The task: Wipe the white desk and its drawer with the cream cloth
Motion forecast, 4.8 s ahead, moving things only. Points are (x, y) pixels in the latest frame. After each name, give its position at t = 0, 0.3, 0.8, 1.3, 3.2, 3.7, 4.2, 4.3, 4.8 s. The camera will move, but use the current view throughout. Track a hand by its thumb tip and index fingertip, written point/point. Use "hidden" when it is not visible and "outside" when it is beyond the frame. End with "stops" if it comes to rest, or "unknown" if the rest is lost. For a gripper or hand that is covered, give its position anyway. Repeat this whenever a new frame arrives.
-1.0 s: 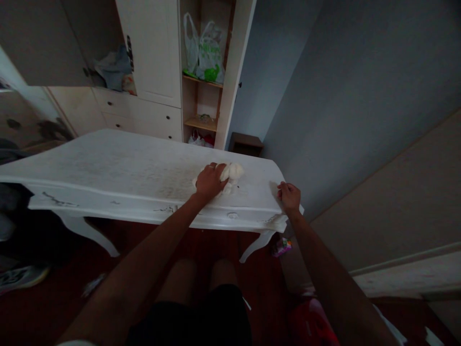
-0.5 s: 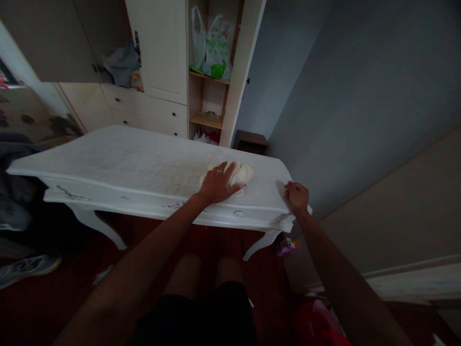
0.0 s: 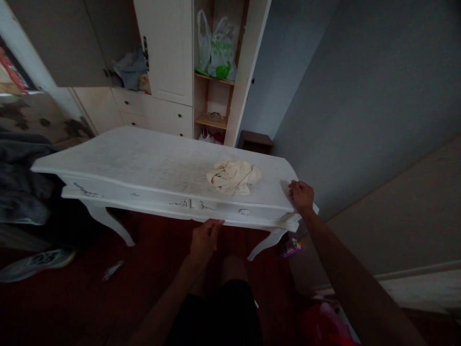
cream cloth: (233, 176) (233, 176) (233, 176) (233, 176) (233, 176) (227, 177) (237, 235) (248, 241) (251, 226)
white desk drawer: (243, 212) (243, 212) (243, 212) (245, 218) hidden hidden (243, 261) stops
left hand: (223, 220)/(224, 228) (236, 255)/(233, 235) (241, 211)/(249, 219) (242, 218)/(250, 222) unknown
right hand: (293, 180)/(289, 188) (293, 181)/(289, 188) (293, 181)/(289, 188) (294, 181)/(289, 188) (229, 172)/(243, 150) (226, 184)/(226, 168) (247, 247)/(239, 223) (255, 250)/(248, 227) (253, 215)/(262, 211)

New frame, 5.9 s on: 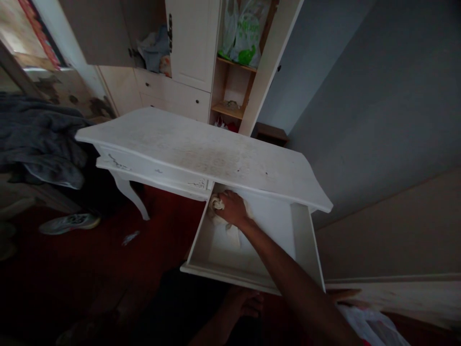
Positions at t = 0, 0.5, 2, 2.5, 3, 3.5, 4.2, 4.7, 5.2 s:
cream cloth: (223, 210) (217, 250) (278, 250) (279, 220) (262, 215) (230, 204) (211, 244) (246, 261) (279, 262)
white desk drawer: (255, 240) (255, 241) (248, 241) (250, 243) (250, 241) (254, 246) (256, 241) (255, 241) (243, 240)
right hand: (215, 210)/(217, 198) (210, 258)/(205, 254) (289, 254)/(271, 242) (281, 212)/(274, 200) (264, 205)/(268, 196) (221, 192)/(227, 185) (213, 257)/(194, 245) (248, 282)/(233, 275) (298, 283)/(280, 276)

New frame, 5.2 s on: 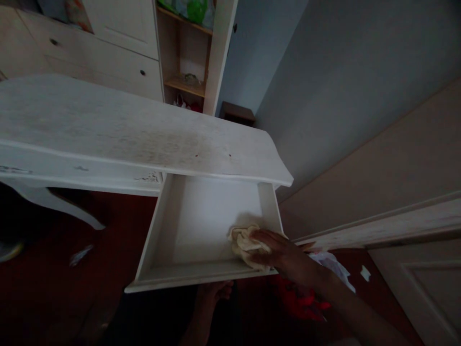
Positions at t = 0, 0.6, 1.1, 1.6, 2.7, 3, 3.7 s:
cream cloth: (248, 245) (248, 199) (247, 198) (249, 208) (248, 206) (231, 206) (180, 208)
white desk drawer: (212, 231) (215, 232) (215, 232) (216, 231) (216, 232) (219, 230) (224, 230)
right hand: (266, 259)/(249, 258) (248, 203)/(241, 193) (247, 196)/(244, 193) (250, 200)/(254, 197) (249, 193)/(251, 193) unknown

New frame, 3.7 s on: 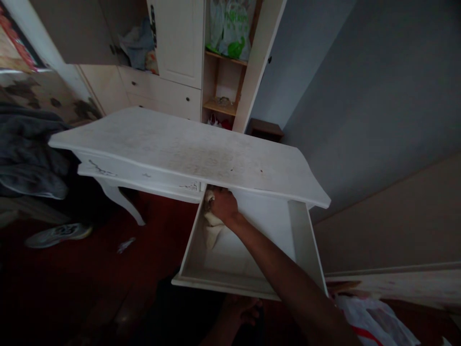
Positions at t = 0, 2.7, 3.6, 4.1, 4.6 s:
cream cloth: (213, 215) (260, 287) (345, 127) (261, 166) (273, 169)
white desk drawer: (252, 243) (252, 240) (250, 241) (246, 244) (243, 243)
left hand: (254, 297)/(256, 299) (257, 292)/(256, 288) (250, 294)/(252, 296) (244, 297)/(250, 296) (243, 300)/(249, 296)
right hand: (213, 200)/(215, 191) (289, 308)/(252, 296) (369, 95)/(368, 80) (262, 172)/(266, 158) (312, 165)/(305, 163)

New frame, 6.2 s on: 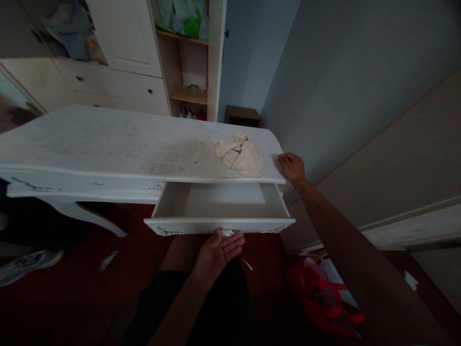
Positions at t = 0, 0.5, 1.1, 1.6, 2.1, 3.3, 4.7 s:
cream cloth: (240, 155) (240, 155) (240, 155) (240, 155) (240, 155) (240, 155) (205, 198)
white desk drawer: (220, 210) (226, 194) (227, 192) stops
left hand: (222, 228)/(235, 232) (224, 195)/(227, 194) (225, 190)/(225, 189) (220, 203)/(227, 199) (208, 189)/(209, 185) (161, 143)/(162, 149) (157, 142)/(159, 146)
right hand: (281, 157)/(277, 159) (282, 156)/(278, 160) (281, 157)/(277, 160) (281, 157)/(277, 160) (279, 158)/(276, 161) (249, 144)/(254, 147) (210, 208)/(205, 192)

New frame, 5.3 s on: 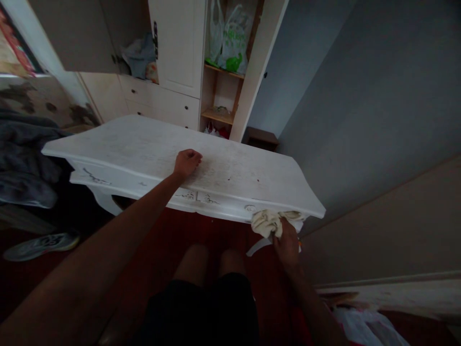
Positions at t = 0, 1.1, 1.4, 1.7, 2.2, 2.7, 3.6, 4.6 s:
cream cloth: (272, 223) (209, 208) (210, 212) (233, 220) (279, 227) (308, 204) (220, 168) (230, 169)
right hand: (275, 233)/(275, 217) (211, 215)/(207, 198) (218, 220)/(216, 201) (243, 232)/(240, 213) (289, 237)/(287, 221) (316, 212)/(327, 199) (226, 183)/(228, 162) (253, 205)/(247, 211)

